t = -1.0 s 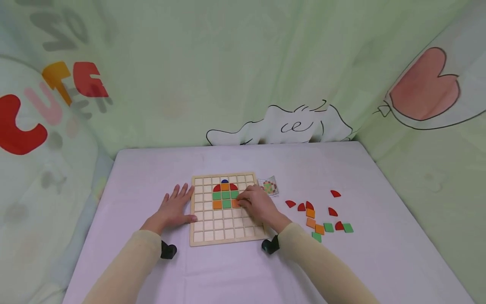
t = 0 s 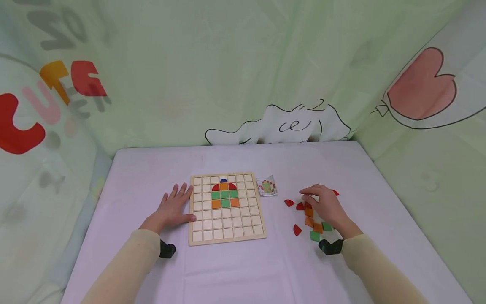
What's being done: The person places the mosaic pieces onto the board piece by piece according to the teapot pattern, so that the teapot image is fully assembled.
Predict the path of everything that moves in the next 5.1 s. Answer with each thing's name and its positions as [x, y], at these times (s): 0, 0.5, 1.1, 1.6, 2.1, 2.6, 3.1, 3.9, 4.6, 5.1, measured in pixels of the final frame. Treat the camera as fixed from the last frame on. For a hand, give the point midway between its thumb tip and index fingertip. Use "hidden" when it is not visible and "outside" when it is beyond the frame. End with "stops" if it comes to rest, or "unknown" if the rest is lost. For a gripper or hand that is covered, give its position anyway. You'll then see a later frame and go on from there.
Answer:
green square tile: [327, 226] [327, 226] [327, 225] [327, 224] [309, 214] [264, 208] [243, 209] [236, 211] stops
right hand: [313, 195] [335, 215] [338, 228] [340, 227] [322, 215] [277, 208] [256, 211] [248, 212] stops

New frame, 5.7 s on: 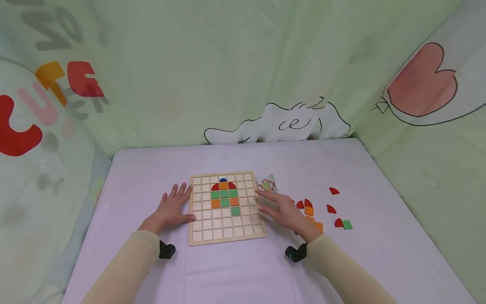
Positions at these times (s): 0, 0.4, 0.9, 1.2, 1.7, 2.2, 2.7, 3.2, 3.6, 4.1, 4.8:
green square tile: [347, 225] [347, 225] [347, 225] [347, 224] [348, 225] [349, 225] [319, 216] [277, 211] [256, 212] [237, 214] [220, 212]
right hand: [268, 201] [307, 208] [344, 219] [354, 225] [356, 227] [358, 226] [329, 216] [288, 211] [265, 213] [245, 213] [229, 213]

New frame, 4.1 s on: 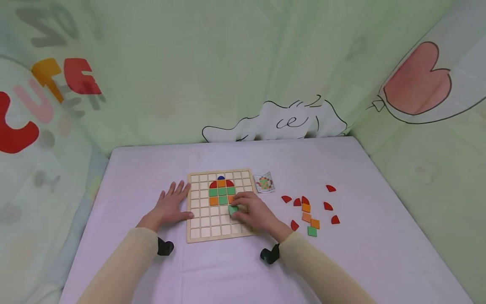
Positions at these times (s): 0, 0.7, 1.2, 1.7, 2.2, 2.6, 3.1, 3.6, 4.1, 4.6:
green square tile: [235, 211] [218, 210] stops
right hand: [243, 211] [227, 211] [225, 211] [225, 209] [225, 210] [229, 210] [256, 206] [295, 209] [323, 218] [322, 231]

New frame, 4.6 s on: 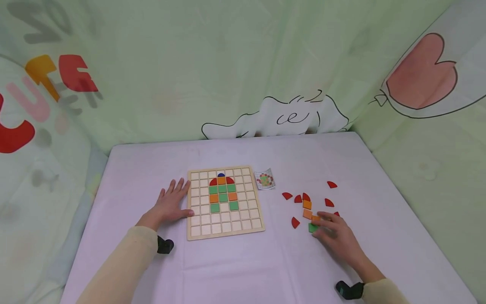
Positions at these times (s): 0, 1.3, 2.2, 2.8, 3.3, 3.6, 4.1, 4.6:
green square tile: [313, 227] [299, 223] [243, 212] [227, 216] stops
right hand: [324, 228] [311, 223] [254, 212] [240, 216] stops

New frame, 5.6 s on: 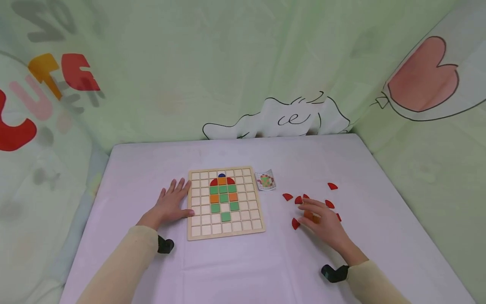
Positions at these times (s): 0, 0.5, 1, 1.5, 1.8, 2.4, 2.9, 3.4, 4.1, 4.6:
orange square tile: [316, 220] [316, 220] [317, 221] [290, 219] [270, 216] [241, 216] [237, 216] stops
right hand: [309, 213] [329, 222] [329, 223] [302, 219] [281, 215] [252, 215] [248, 216] [248, 217] [247, 217] [257, 214]

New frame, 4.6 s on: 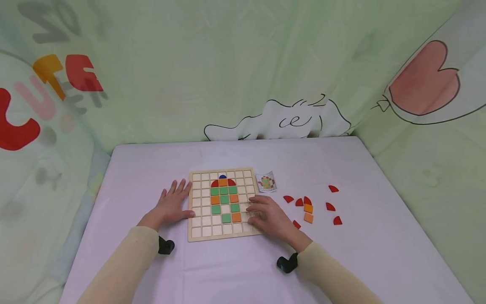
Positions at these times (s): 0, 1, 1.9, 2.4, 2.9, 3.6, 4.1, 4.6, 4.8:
orange square tile: [308, 217] [309, 218] [308, 219] [280, 213] [245, 213] [227, 213] [220, 218] stops
right hand: [258, 216] [318, 218] [319, 220] [291, 213] [256, 213] [239, 213] [231, 219] [229, 219] [228, 219]

